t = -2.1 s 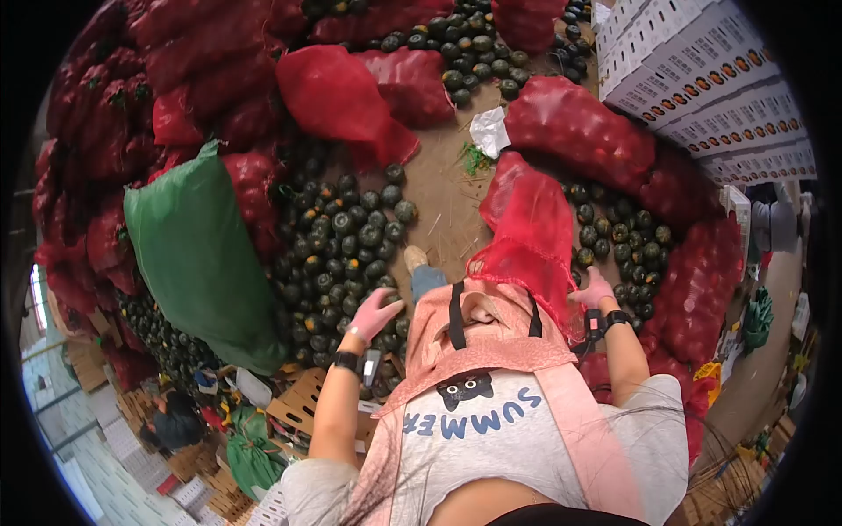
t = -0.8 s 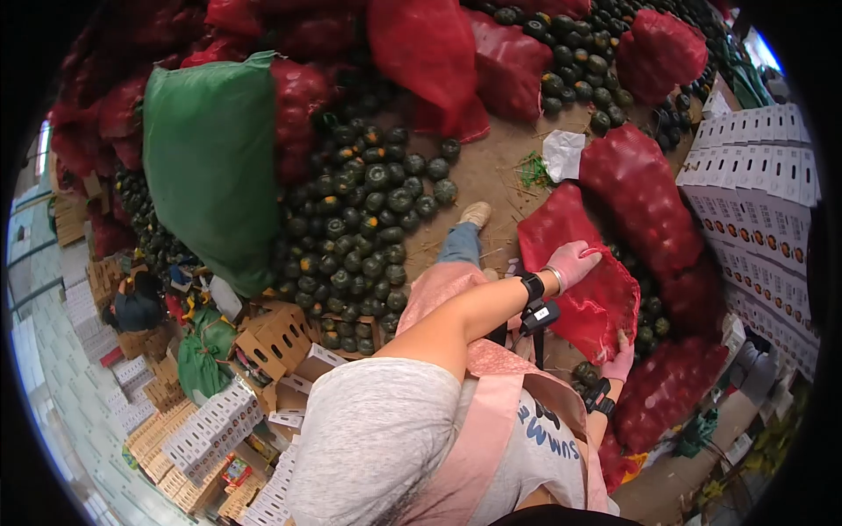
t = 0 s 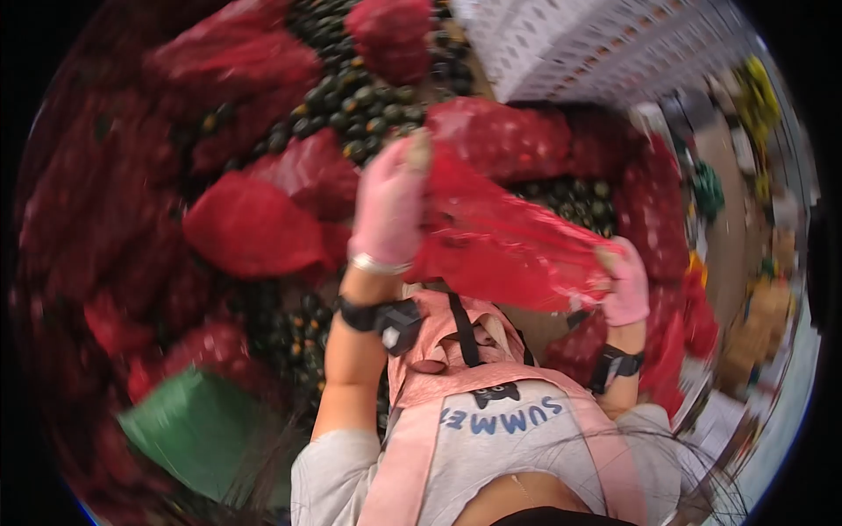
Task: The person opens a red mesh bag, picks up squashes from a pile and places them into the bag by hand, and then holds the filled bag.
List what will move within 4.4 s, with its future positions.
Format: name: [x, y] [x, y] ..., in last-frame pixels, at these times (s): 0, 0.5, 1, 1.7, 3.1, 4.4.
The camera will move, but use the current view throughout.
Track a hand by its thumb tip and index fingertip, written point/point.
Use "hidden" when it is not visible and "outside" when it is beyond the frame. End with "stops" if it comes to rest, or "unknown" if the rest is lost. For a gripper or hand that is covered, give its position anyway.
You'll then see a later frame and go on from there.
red mesh bag: [507, 237] [432, 233] [432, 263] [542, 214] [526, 231] [512, 228]
green squash: hidden [547, 248] [547, 248] [547, 248] [533, 227] hidden
left hand: [424, 134]/[426, 160] [338, 218]/[341, 203] [317, 239]/[311, 235] [533, 203]/[518, 198] [521, 220]/[517, 215] [506, 224]/[503, 222]
right hand: [594, 267]/[593, 258] [502, 232]/[494, 236] [497, 283]/[486, 290] [595, 277]/[591, 277] [530, 236]/[530, 221] [502, 215]/[490, 204]

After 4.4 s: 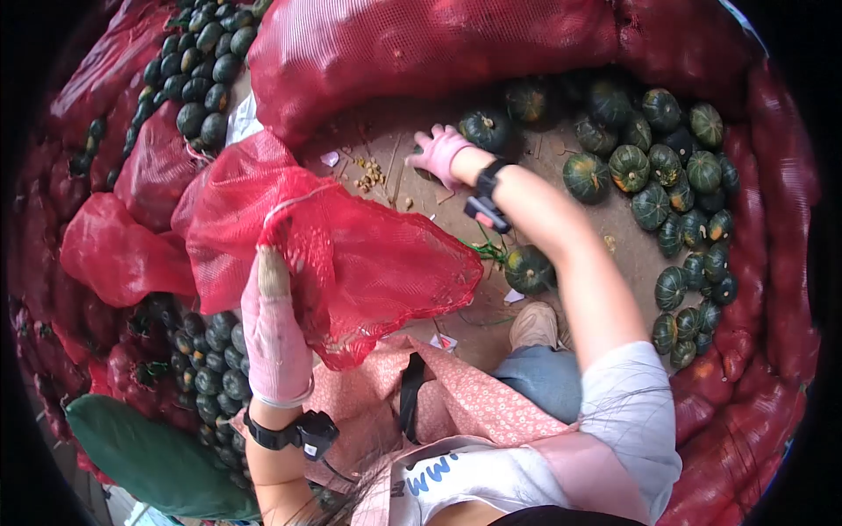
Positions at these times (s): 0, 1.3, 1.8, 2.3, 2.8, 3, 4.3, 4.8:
red mesh bag: [335, 256] [371, 261] [381, 260] [382, 262] [389, 266] [398, 263] [303, 238] [347, 241]
dark green squash: [485, 133] [360, 252] hidden hidden hidden hidden hidden hidden
green squash with orange patch: [587, 176] [587, 176] [520, 239] hidden hidden hidden hidden hidden
green squash: [528, 270] [528, 270] [528, 270] [474, 273] hidden hidden hidden hidden
green squash with yellow marks: [568, 313] [568, 313] [568, 313] [568, 313] [542, 259] hidden hidden hidden
striped green and orange squash: [629, 168] [629, 168] [629, 168] [629, 168] [629, 168] [629, 168] [598, 131] [371, 288]
left hand: [265, 255]/[294, 239] [282, 241]/[298, 212] [309, 234]/[326, 206] [303, 245]/[318, 227] [309, 255]/[317, 230] [312, 266]/[300, 234] [292, 250]/[301, 225] [291, 260]/[302, 238]
right hand: [450, 182]/[416, 158] [472, 233]/[460, 197] [514, 237]/[507, 205] [466, 309]/[472, 246] [533, 291]/[547, 242] [548, 312]/[547, 261] [583, 106]/[608, 75] [413, 282]/[391, 249]

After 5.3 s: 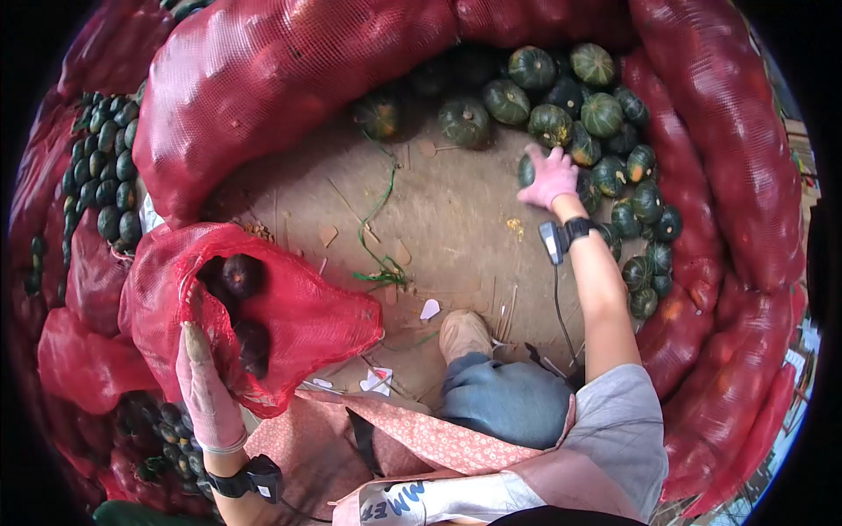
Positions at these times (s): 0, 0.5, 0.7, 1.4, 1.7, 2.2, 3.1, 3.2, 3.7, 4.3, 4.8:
red mesh bag: [250, 309] [236, 310] [226, 310] [247, 299] [238, 304] [217, 317] [277, 301] [281, 305] [276, 286] [300, 295] [296, 287]
green squash: [464, 122] [455, 125] [436, 166] hidden hidden hidden hidden hidden hidden hidden hidden
green squash with orange patch: [379, 116] [379, 116] [379, 116] [349, 268] [347, 293] [346, 331] stops
green squash: [587, 192] [587, 192] [587, 192] [587, 192] [587, 192] [559, 187] hidden hidden hidden hidden hidden
striped green squash: [607, 251] [607, 251] [607, 251] [607, 251] [607, 251] [560, 262] [409, 295] [282, 319] hidden hidden hidden
green squash: hidden hidden hidden [634, 215] [634, 215] [634, 215] [634, 215] [634, 215] [559, 237] hidden hidden
striped green and orange squash: [618, 296] [618, 296] [618, 296] [618, 296] [618, 296] [618, 296] [618, 296] [618, 296] [619, 293] [621, 287] [262, 311]
left hand: [185, 334]/[200, 319] [187, 342]/[188, 326] [180, 337]/[183, 320] [192, 321]/[197, 306] [194, 330]/[177, 309] [195, 317]/[198, 290] [188, 314]/[172, 288] [193, 320]/[168, 288] [214, 293]/[210, 273] [213, 286]/[193, 254] [195, 306]/[180, 282]
right hand: [520, 197]/[528, 150] [466, 148]/[440, 108] [441, 201]/[422, 149] [359, 280]/[328, 261] [261, 303]/[261, 269] [546, 201]/[550, 170] [515, 268]/[503, 226] [569, 204]/[578, 190] [584, 233]/[571, 213] [599, 299]/[623, 276] [561, 183]/[575, 156]

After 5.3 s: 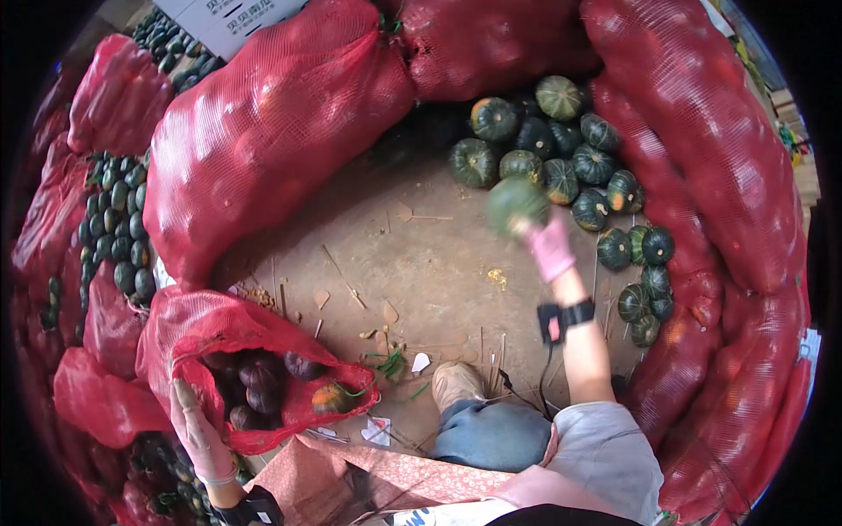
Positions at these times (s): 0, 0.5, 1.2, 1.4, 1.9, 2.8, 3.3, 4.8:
red mesh bag: [250, 362] [238, 363] [227, 360] [231, 361] [223, 377] [258, 364] [264, 363] [246, 387]
green squash with orange patch: [333, 398] [333, 398] [333, 398] [333, 398] [333, 398] [333, 398] [333, 398] [298, 391]
green squash with large orange patch: [517, 208] [577, 148] [577, 148] [577, 148] [577, 148] [570, 146] [299, 392] hidden
green squash with orange patch: [493, 120] [493, 120] [457, 162] [384, 233] [252, 411] hidden hidden hidden
striped green squash: [521, 168] [521, 168] [521, 168] [521, 168] [518, 204] hidden hidden hidden
left hand: [178, 392]/[179, 374] [169, 396]/[177, 380] [170, 398]/[167, 382] [172, 393]/[169, 378] [177, 396]/[178, 379] [179, 401]/[168, 381] [189, 391]/[172, 373] [165, 427]/[169, 409]
right hand: [506, 223]/[513, 201] [452, 178]/[461, 140] [466, 173]/[454, 143] [395, 240]/[391, 229] [516, 227]/[523, 181] [558, 150]/[584, 134] [414, 318]/[396, 280] [329, 417]/[300, 391]

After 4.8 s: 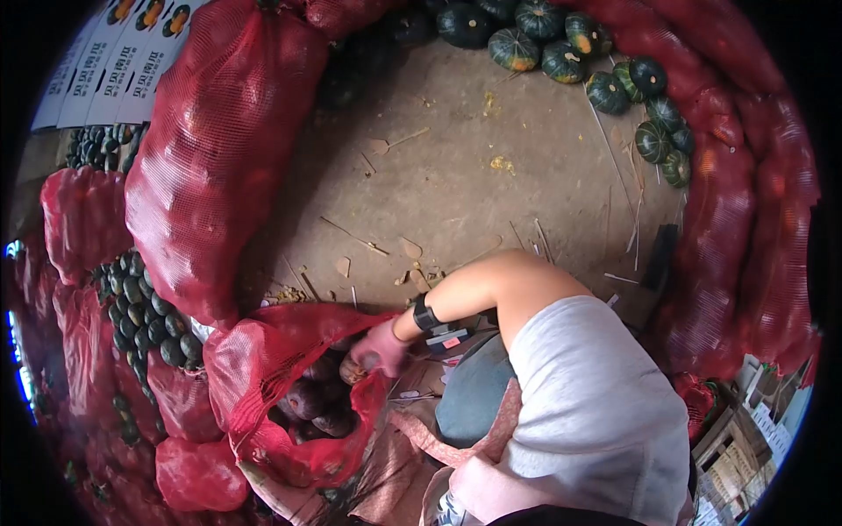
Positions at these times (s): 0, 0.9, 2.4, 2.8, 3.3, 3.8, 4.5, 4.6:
red mesh bag: [296, 388] [305, 359] [300, 354] [300, 356] [259, 409] [254, 457] [255, 450] [263, 389]
green squash with yellow marks: [564, 62] [564, 62] [564, 62] [564, 62] hidden hidden [497, 147] [432, 254]
dark green squash: [606, 92] [551, 118] hidden hidden hidden hidden hidden hidden
green squash with orange patch: [513, 50] [513, 50] [498, 42] [347, 349] [314, 403] hidden hidden hidden
striped green squash: [539, 18] [539, 18] [539, 18] [539, 18] [527, 35] hidden hidden hidden
left hand: [236, 461]/[237, 443] [239, 424]/[230, 414] [220, 420]/[224, 409] [242, 420]/[217, 409] [224, 430]/[231, 412] [236, 425]/[235, 402] [252, 418]/[236, 399] [268, 415]/[244, 396]
right hand: [395, 380]/[359, 367] [550, 146]/[535, 111] [521, 74]/[481, 45] [420, 192]/[414, 138] [524, 42]/[504, 17] [474, 39]/[469, 9] [472, 188]/[441, 152] [471, 286]/[418, 253]

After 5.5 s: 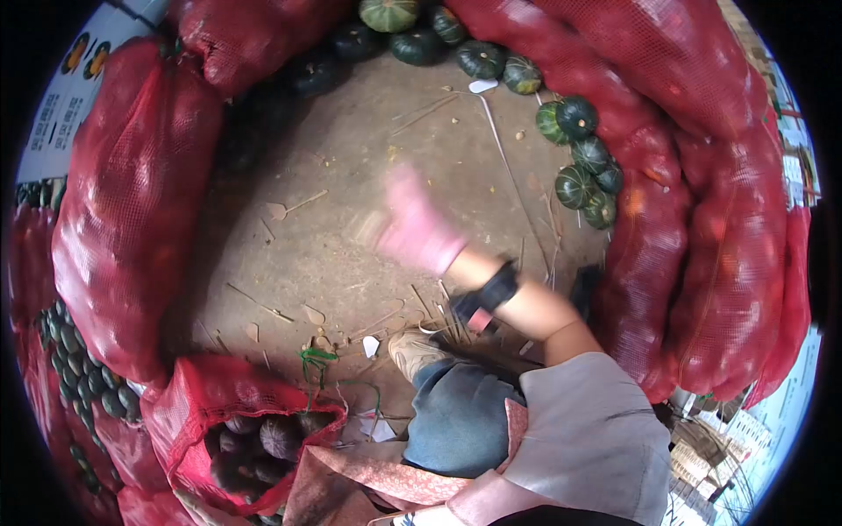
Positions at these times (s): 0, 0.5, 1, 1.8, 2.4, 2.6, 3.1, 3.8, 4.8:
red mesh bag: [237, 427] [205, 486] [256, 455] [241, 477] [225, 519] outside [219, 467] hidden hidden
dark green squash: [575, 117] [480, 175] hidden hidden hidden hidden hidden hidden hidden
striped green squash: [574, 187] hidden hidden [594, 205] [365, 387] [254, 481] hidden hidden hidden
left hand: [186, 482]/[172, 473] [183, 495]/[184, 479] [202, 491]/[189, 477] outside [251, 518]/[238, 515] outside outside unknown
right hand: [387, 212]/[401, 175] [472, 165]/[477, 125] [554, 209]/[586, 178] [580, 171]/[592, 173] [398, 321]/[377, 281] [292, 417]/[271, 376] [312, 374]/[318, 366] unknown

